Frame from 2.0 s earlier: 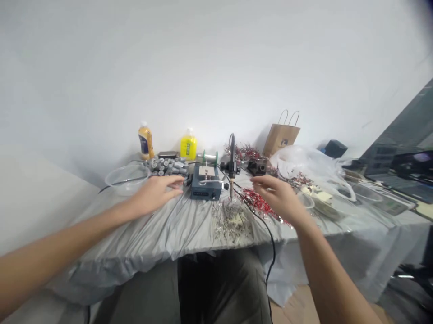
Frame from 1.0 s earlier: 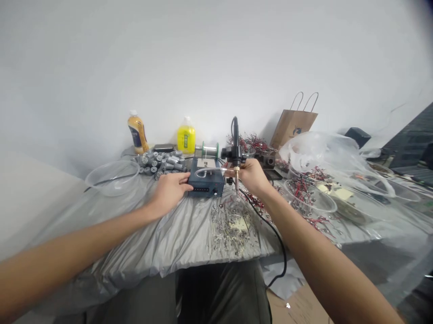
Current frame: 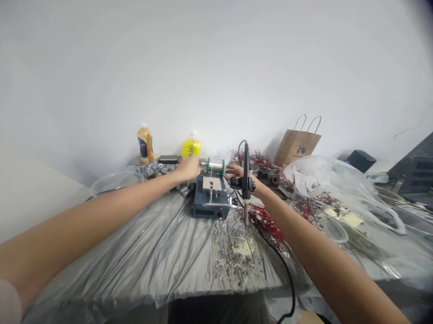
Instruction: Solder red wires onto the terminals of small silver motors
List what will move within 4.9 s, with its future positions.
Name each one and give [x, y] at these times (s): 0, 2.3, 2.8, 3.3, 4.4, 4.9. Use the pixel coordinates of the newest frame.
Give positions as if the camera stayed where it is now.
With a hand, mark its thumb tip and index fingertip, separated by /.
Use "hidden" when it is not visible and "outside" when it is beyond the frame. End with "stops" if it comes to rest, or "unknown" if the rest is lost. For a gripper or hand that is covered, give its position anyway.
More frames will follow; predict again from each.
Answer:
blue soldering station with iron and solder spool: [211, 197] [212, 196] [219, 195] stops
left hand: [204, 169]/[201, 168] [197, 206]/[200, 204] unknown

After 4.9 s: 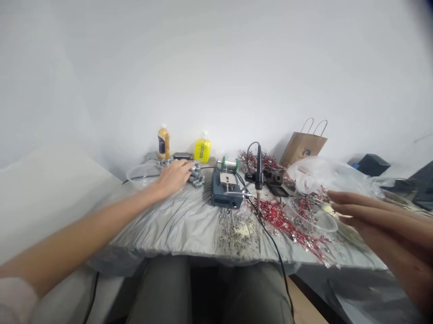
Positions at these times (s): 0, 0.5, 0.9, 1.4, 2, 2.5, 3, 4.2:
solder feed tube with metal nozzle: [241, 194] [241, 194] [241, 194] [241, 194] [240, 212] stops
left hand: [189, 173]/[194, 167] [192, 171]/[190, 168] [204, 198]/[203, 193] [233, 197]/[233, 195] [234, 208]/[231, 216] [236, 209]/[234, 215] stops

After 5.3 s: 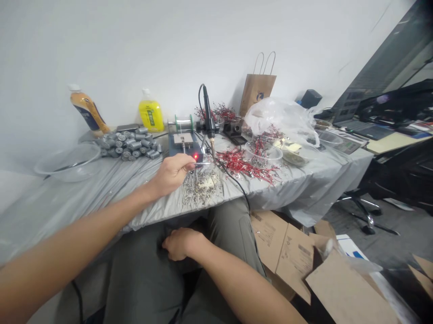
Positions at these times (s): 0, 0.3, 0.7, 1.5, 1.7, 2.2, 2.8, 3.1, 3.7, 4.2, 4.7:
right hand: [172, 256]/[168, 251] [173, 255]/[169, 250] [174, 255]/[172, 250] [176, 254]/[173, 249] [176, 254]/[172, 249] [176, 253]/[172, 247] [176, 255]/[172, 248] [175, 255]/[173, 247] [175, 255]/[172, 248] [181, 268]/[174, 260] [203, 313]/[192, 299]

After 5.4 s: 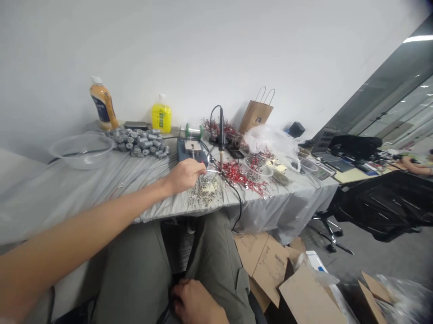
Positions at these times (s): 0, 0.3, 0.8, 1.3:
right hand: [176, 307]/[171, 304] [175, 305]/[170, 306] [177, 302]/[172, 303] [160, 319]/[163, 314]

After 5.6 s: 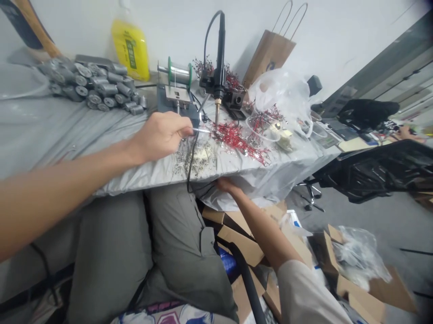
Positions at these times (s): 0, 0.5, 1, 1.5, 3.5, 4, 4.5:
black power cable: hidden hidden [176, 204] [210, 191] stops
solder feed tube with metal nozzle: [200, 131] [200, 131] [199, 133] [198, 131] [188, 115] [186, 122] [184, 125]
left hand: [191, 128]/[189, 136] [189, 128]/[190, 137] [188, 128]/[190, 138] [187, 128]/[187, 139] [180, 119]/[184, 119] [178, 118]/[174, 131] [173, 120]/[169, 133]

